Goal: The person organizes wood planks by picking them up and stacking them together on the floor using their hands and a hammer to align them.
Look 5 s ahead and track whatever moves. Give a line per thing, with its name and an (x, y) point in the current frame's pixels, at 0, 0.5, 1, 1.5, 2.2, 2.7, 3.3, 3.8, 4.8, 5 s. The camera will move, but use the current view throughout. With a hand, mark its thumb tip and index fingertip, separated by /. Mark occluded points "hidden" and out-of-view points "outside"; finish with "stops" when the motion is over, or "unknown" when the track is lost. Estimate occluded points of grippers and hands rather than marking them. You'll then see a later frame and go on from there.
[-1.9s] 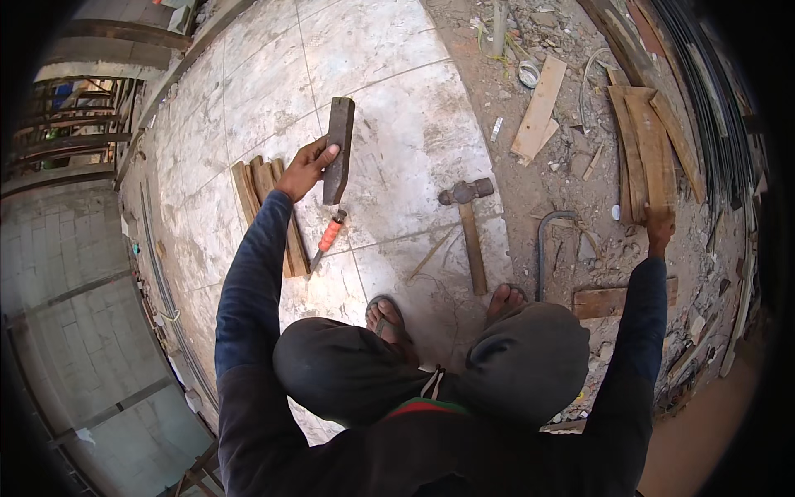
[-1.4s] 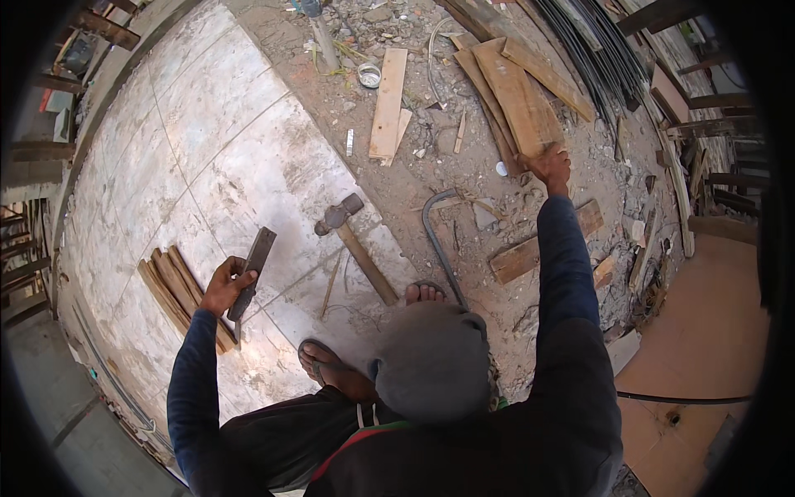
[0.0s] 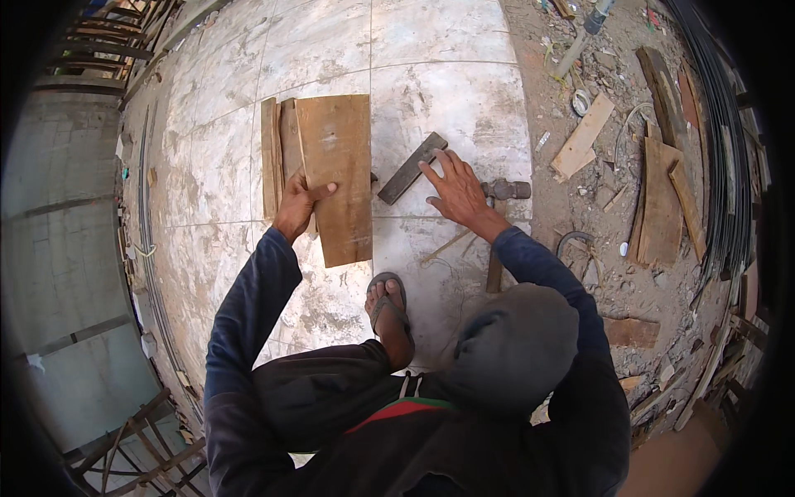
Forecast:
dark wooden block: (412, 168) (422, 147) (422, 147) (422, 147) (422, 147) (422, 147) (422, 147) (422, 147) (422, 147) hidden
wide brown plank: (338, 178) (333, 203) (408, 162) (420, 161) (396, 149) (399, 147) (436, 157) (399, 134) (416, 141) (441, 155)
wooden-handled hammer: (497, 230) (497, 230) (493, 220) (499, 222) (528, 229) (522, 226) (507, 231) (498, 232) stops
left hand: (335, 183)/(331, 166) (323, 193)/(320, 183) (397, 147)/(378, 138) (426, 159)/(399, 146) (383, 133)/(385, 137) (392, 131)/(384, 134) (434, 144)/(416, 144) (385, 121)/(391, 127) (403, 118)/(408, 124) (431, 130)/(430, 132)
right hand: (433, 197)/(425, 162) (446, 118)/(426, 104) (486, 253)/(503, 223) (488, 252)/(508, 233) (513, 253)/(513, 242) (509, 253)/(509, 243) (498, 259)/(500, 247) stops

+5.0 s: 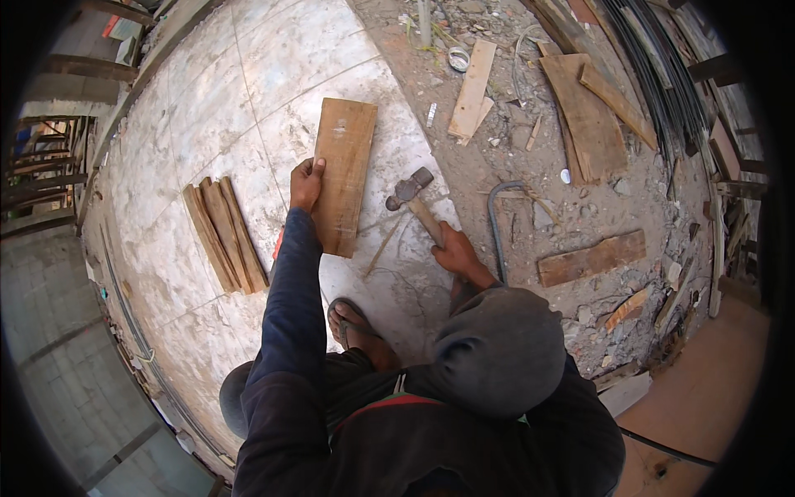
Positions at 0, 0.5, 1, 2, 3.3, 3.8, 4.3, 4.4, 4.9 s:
wide brown plank: (343, 176) (354, 176) (359, 178) (317, 169) (334, 176) (346, 169) (348, 168) (350, 167) (356, 161)
wooden-handled hammer: (427, 219) (427, 221) (428, 221) (428, 222) (428, 222) (430, 211) (430, 199) (431, 197) (395, 164)
left hand: (322, 159)/(326, 161) (357, 170)/(328, 170) (356, 167)/(336, 172) (301, 159)/(305, 162) (329, 168)/(309, 168) (347, 163)/(323, 165) (341, 177)/(316, 175) (349, 192)/(324, 194) (369, 208)/(349, 213)
right hand: (435, 249)/(440, 229) (436, 249)/(440, 230) (435, 249)/(440, 231) (436, 249)/(440, 229) (437, 249)/(441, 231) (436, 240)/(440, 225) (427, 222)/(439, 217) (428, 222)/(440, 217) (397, 191)/(406, 189)

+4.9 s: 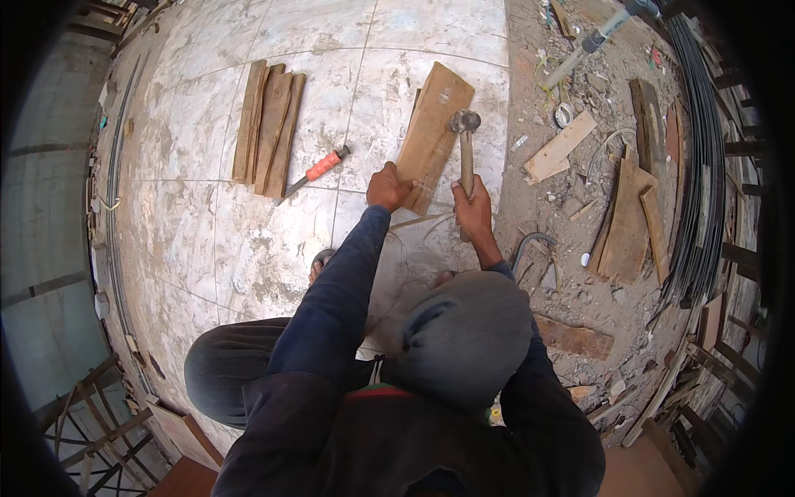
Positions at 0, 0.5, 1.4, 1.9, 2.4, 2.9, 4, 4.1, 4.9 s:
dark wooden block: hidden (409, 135) (409, 135) (409, 135) (409, 135) (409, 135) (409, 135) (409, 135) (333, 124)
wide brown plank: (431, 137) (435, 138) (432, 136) (423, 135) (422, 136) (421, 137) (391, 131) (392, 131) (398, 144)
wooden-handled hammer: (466, 162) (471, 169) (476, 172) (449, 159) (452, 158) (448, 162) (471, 131) (472, 129) (477, 195)
left hand: (417, 183)/(395, 177) (426, 189)/(404, 181) (429, 182)/(409, 180) (420, 183)/(399, 178) (414, 183)/(392, 184) (410, 182)/(389, 185) (388, 183)/(370, 182) (391, 185)/(373, 184) (329, 134)/(329, 116)
right hand: (454, 185)/(460, 188) (453, 186)/(459, 193) (461, 183)/(469, 192) (436, 173)/(443, 177) (437, 177)/(445, 182) (435, 182)/(443, 186) (455, 163)/(462, 168) (455, 162)/(463, 168) (466, 212)/(476, 220)

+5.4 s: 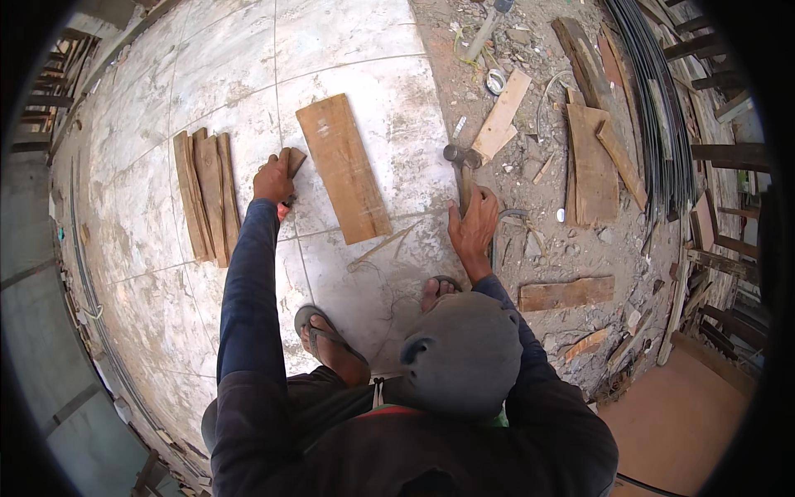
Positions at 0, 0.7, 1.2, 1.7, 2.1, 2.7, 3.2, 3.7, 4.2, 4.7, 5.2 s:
dark wooden block: (289, 168) (298, 138) (308, 168) (343, 173) (340, 187) hidden hidden hidden hidden hidden (336, 176)
wide brown plank: (343, 168) (345, 175) (345, 175) (384, 163) (360, 164) (362, 174) (358, 174) (369, 169) stops
wooden-handled hammer: (466, 186) (476, 201) (476, 201) (476, 201) (476, 201) (476, 201) (472, 199) (480, 194) (478, 194) (471, 185) (400, 185)
left hand: (290, 180)/(288, 150) (306, 136)/(282, 111) (320, 172)/(290, 156) (352, 180)/(325, 156) (344, 185)/(333, 157) (364, 175)/(342, 167) (356, 177)/(336, 171) (369, 184)/(345, 173) (362, 185)/(344, 178) (367, 210)/(338, 218) (385, 227)/(370, 235)
right hand: (445, 205)/(466, 185) (360, 248)/(368, 209) (346, 245)/(367, 194) (388, 233)/(409, 186) (366, 234)/(382, 190) (382, 227)/(404, 191) (464, 218)/(485, 209) (474, 208)/(484, 208) (475, 196)/(465, 201) (457, 213)/(460, 209) (405, 218)/(414, 205)

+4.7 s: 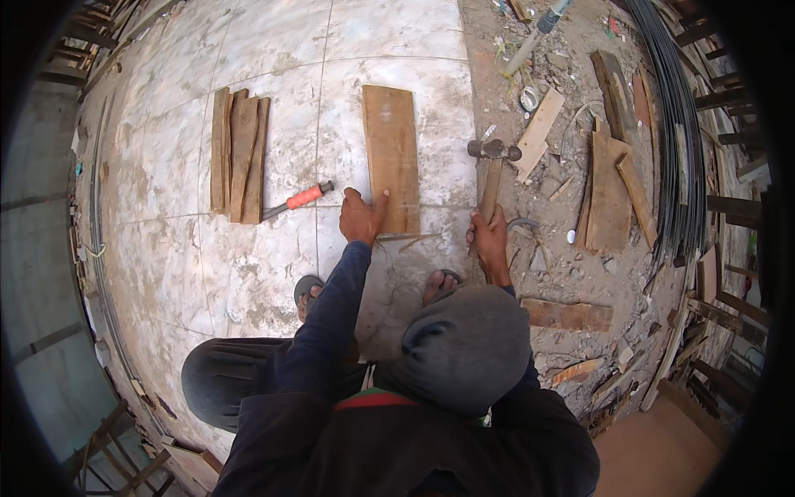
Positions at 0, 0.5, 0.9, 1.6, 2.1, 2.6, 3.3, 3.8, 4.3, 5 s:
wide brown plank: (391, 158) (392, 158) (389, 156) (392, 160) (395, 161) (393, 157) (372, 160) (363, 167) stops
wooden-handled hammer: (491, 186) (424, 173) (423, 172) (427, 170) (426, 178) (427, 172) (412, 172) (470, 169) (466, 183) (466, 183)
narrow brown wood strip: hidden hidden hidden hidden hidden hidden (394, 153) (394, 153) (404, 150) (250, 141)
left hand: (388, 193)/(358, 196) (402, 213)/(386, 220) (400, 209)/(389, 218) (403, 208)/(394, 217) (401, 208)/(397, 222) (397, 209)/(385, 224) (404, 212)/(391, 222) (385, 216)/(373, 219) (379, 207)/(379, 202) (366, 215)/(361, 201)
right hand: (473, 211)/(477, 208) (423, 206)/(434, 196) (424, 207)/(434, 190) (429, 203)/(436, 186) (428, 214)/(435, 197) (430, 207)/(436, 192) (432, 210)/(439, 195) (460, 198)/(465, 198) (413, 204)/(435, 185) (328, 205)/(332, 181)

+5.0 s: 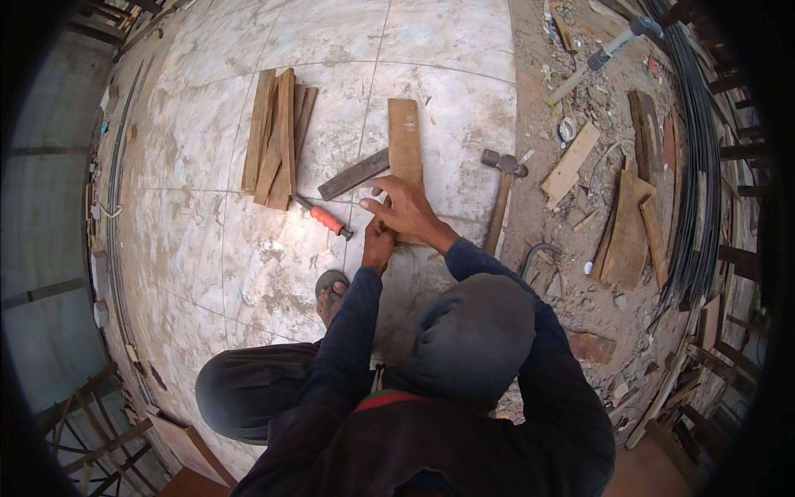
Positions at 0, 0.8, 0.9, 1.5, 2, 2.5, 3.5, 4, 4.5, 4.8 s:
wide brown plank: (406, 166) (264, 117) (272, 114) stops
pale wooden plank: (570, 162) (570, 162) (570, 162) (570, 162) (575, 162) (604, 158) stops
thick wooden batten: (655, 241) (655, 241) (655, 241) (655, 241) (655, 241) (655, 241) (645, 241) (654, 244) (659, 233) (647, 218)
left hand: (399, 218)/(395, 203) (266, 151)/(241, 144) (288, 149)/(262, 139) (360, 154)/(353, 133) (401, 184)/(403, 162) (393, 185)/(395, 165) (276, 191)/(283, 173) (274, 235)/(272, 224) (270, 242)/(269, 231) (328, 209)/(333, 197)
right hand: (367, 203)/(373, 179) (522, 256)/(531, 253) (556, 259)/(568, 264) (620, 275)/(618, 279) (554, 183)/(551, 189) (609, 206)/(593, 200) (628, 221)/(643, 203) (634, 219)/(648, 203) (647, 220)/(664, 207) (639, 228)/(674, 234)

